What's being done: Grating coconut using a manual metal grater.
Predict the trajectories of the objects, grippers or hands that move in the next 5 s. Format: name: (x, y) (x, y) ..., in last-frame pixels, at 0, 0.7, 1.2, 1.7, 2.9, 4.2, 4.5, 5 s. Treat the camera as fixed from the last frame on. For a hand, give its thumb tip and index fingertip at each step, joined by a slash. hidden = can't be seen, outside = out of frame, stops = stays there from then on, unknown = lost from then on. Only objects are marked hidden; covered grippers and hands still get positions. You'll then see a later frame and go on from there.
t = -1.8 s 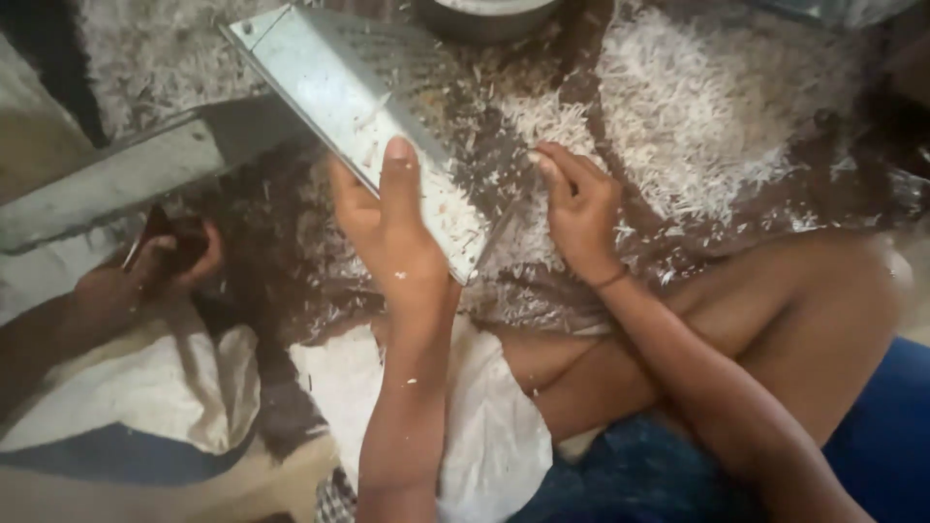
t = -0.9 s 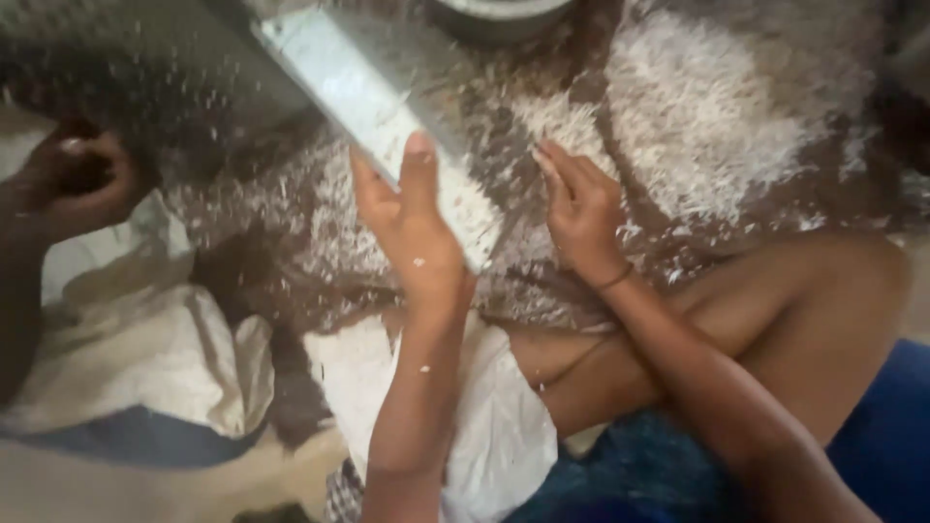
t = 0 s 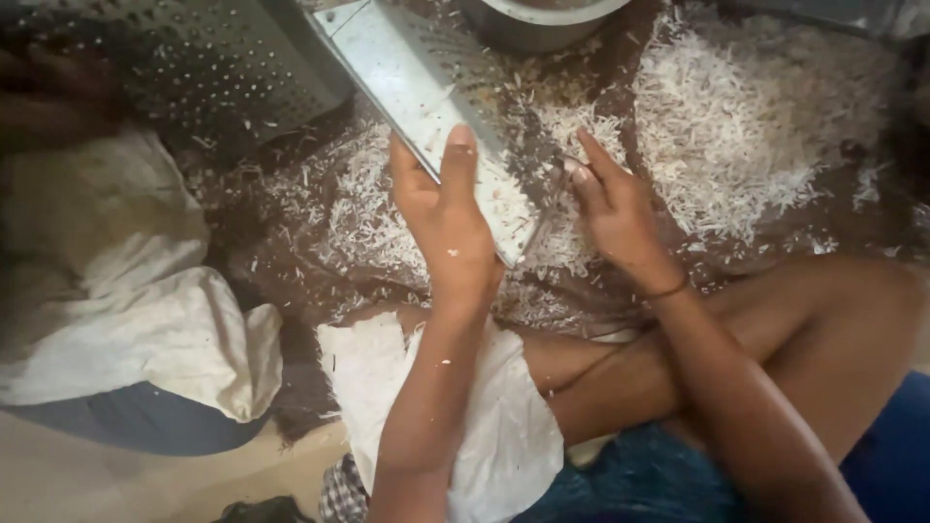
small coconut piece: (571, 166) (550, 160) (558, 165) (549, 159) (563, 167) (579, 151) (571, 151) (572, 155)
left hand: (463, 134)/(429, 95) (460, 132)/(431, 98) (466, 135)/(432, 98) (467, 135)/(431, 96) (457, 135)/(432, 104) (466, 136)/(439, 101) (463, 136)/(435, 99) (468, 134)/(451, 103)
right hand: (577, 177)/(577, 137) (562, 167)/(564, 162) (572, 169)/(571, 168) (558, 166)/(557, 158) (567, 166)/(566, 164) (584, 153)/(580, 147) (580, 154)/(572, 142) (585, 164)/(573, 141)

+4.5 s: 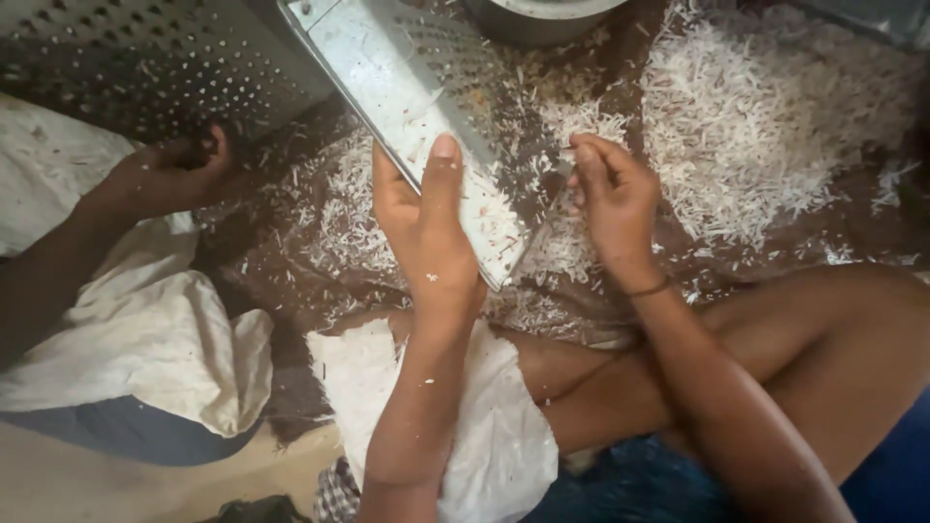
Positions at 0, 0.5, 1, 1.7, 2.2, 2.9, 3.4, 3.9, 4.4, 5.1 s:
small coconut piece: (570, 151) (569, 156) (563, 159) (562, 158) (575, 167) (576, 174) (565, 163) (559, 166) (555, 163) (567, 161)
left hand: (448, 143)/(419, 100) (454, 140)/(437, 104) (455, 141)/(442, 115) (457, 141)/(430, 105) (463, 148)/(435, 108) (438, 145)/(380, 120) (452, 145)/(423, 108) (442, 141)/(426, 114) (449, 145)/(425, 107) (449, 144)/(434, 111)
right hand: (579, 154)/(570, 141) (583, 166)/(570, 141) (573, 158)/(569, 138) (578, 158)/(575, 139) (586, 177)/(581, 149) (586, 183)/(577, 163) (575, 180)/(567, 148) (570, 179)/(562, 150) (567, 168)/(557, 143) (577, 159)/(573, 157)

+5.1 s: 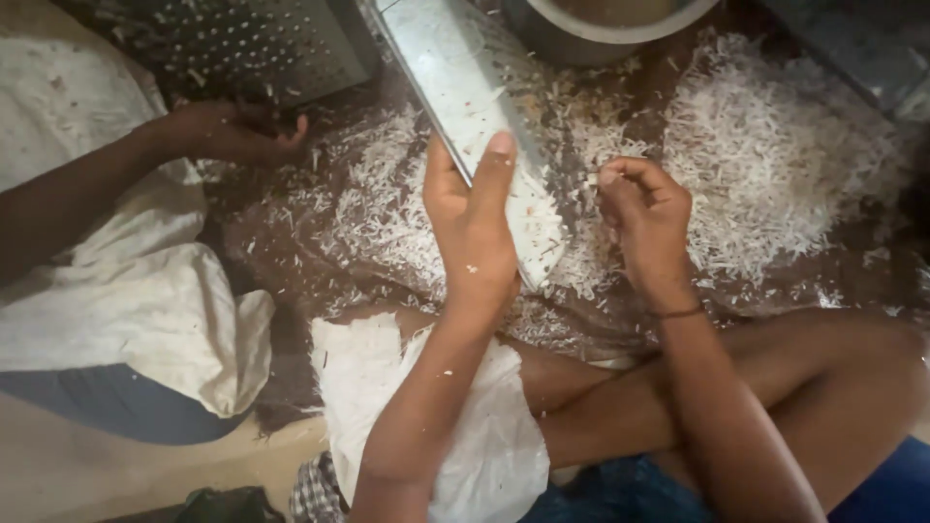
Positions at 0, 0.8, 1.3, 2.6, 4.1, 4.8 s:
left hand: (503, 143)/(488, 110) (500, 146)/(480, 108) (498, 146)/(478, 106) (498, 151)/(490, 118) (503, 140)/(501, 108) (507, 131)/(510, 115)

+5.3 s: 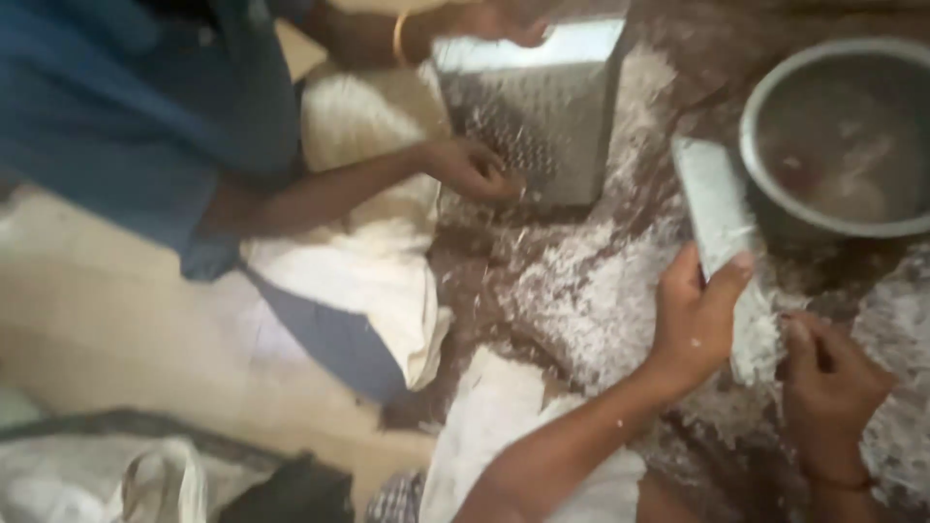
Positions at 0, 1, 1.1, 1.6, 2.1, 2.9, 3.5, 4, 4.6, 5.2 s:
metal box grater: (729, 250) (717, 253) (722, 254) (732, 268) (666, 256) (746, 255) (737, 242) (741, 262) (736, 256) (749, 250)
small coconut piece: (785, 323) (766, 323) (772, 318) (799, 341) outside (774, 313) (785, 300) (784, 319) (772, 317) (777, 308)
left hand: (736, 261)/(736, 261) (701, 254)/(697, 226) (712, 255)/(701, 223) (744, 248)/(707, 219) (670, 233)/(637, 229) (766, 249)/(713, 216) (765, 247)/(686, 200) (757, 273)/(707, 226) (761, 275)/(704, 224) (781, 273)/(719, 220)
right hand: (792, 328)/(788, 319) (772, 330)/(774, 317) (772, 326)/(775, 310) (810, 349)/(805, 333) outside/(718, 510) (786, 313)/(788, 303) (792, 306)/(793, 302) (785, 317)/(791, 313) (773, 325)/(781, 320) (777, 317)/(786, 312)

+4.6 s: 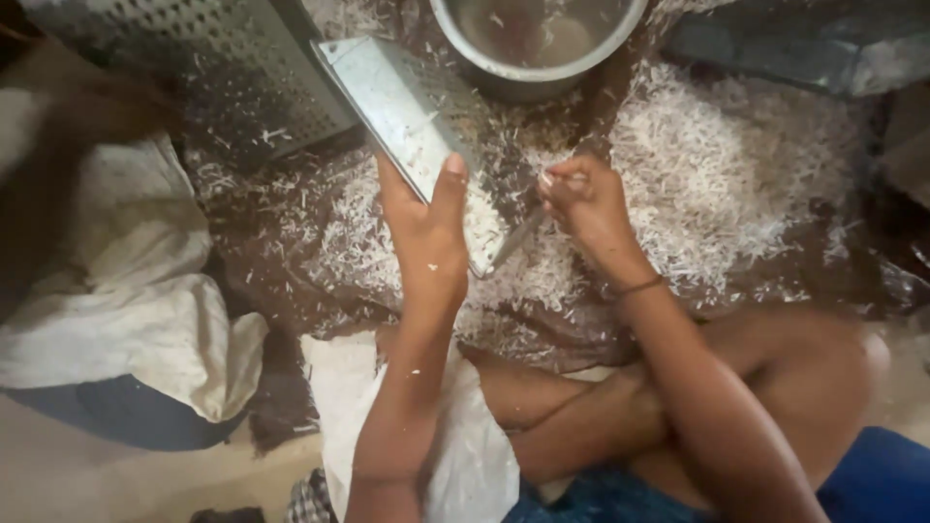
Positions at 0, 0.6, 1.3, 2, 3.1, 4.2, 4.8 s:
left hand: (458, 155)/(404, 117) (468, 147)/(413, 108) (465, 150)/(417, 111) (458, 149)/(424, 119) (456, 152)/(425, 118) (456, 153)/(426, 116) (456, 161)/(420, 125)
right hand: (547, 185)/(554, 176) (545, 176)/(552, 167) (546, 174)/(553, 166) (548, 183)/(540, 169) (565, 176)/(560, 167) (557, 176)/(559, 165) (557, 190)/(550, 174)

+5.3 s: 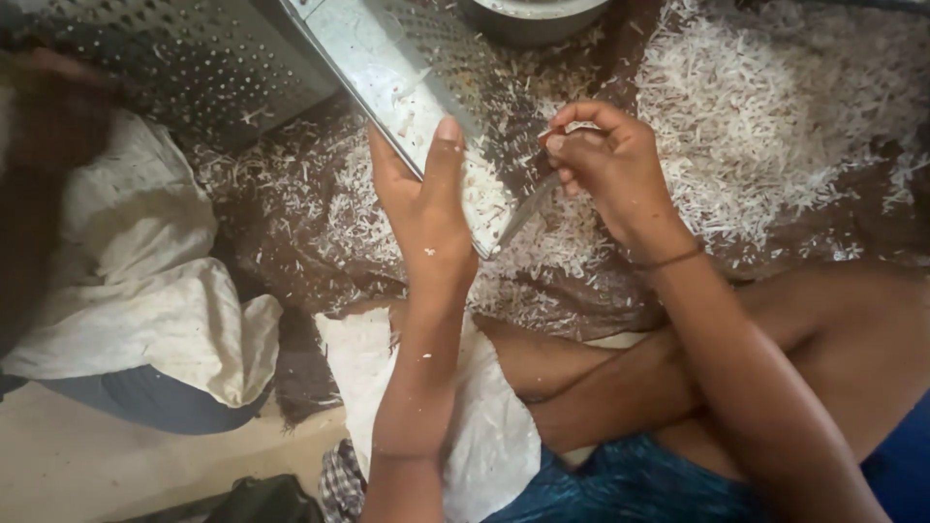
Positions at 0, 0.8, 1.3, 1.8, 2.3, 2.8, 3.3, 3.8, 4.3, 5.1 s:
small coconut piece: (548, 137) (554, 141) (555, 130) (549, 136) (551, 129) (545, 134) (540, 134) (548, 137) (555, 140) (560, 152)
left hand: (449, 128)/(415, 88) (447, 131)/(407, 94) (453, 129)/(399, 83) (443, 139)/(403, 100) (449, 130)/(401, 89) (441, 138)/(395, 102) (448, 137)/(396, 96) (445, 131)/(396, 89) (444, 136)/(384, 91) (436, 145)/(391, 101)
right hand: (552, 145)/(551, 127) (562, 147)/(554, 131) (557, 141)/(556, 130) (549, 146)/(548, 139) (552, 139)/(547, 137) (548, 143)/(545, 142) (546, 138)/(547, 139) (552, 139)/(554, 141) (560, 142)/(560, 140) (560, 161)/(567, 150)

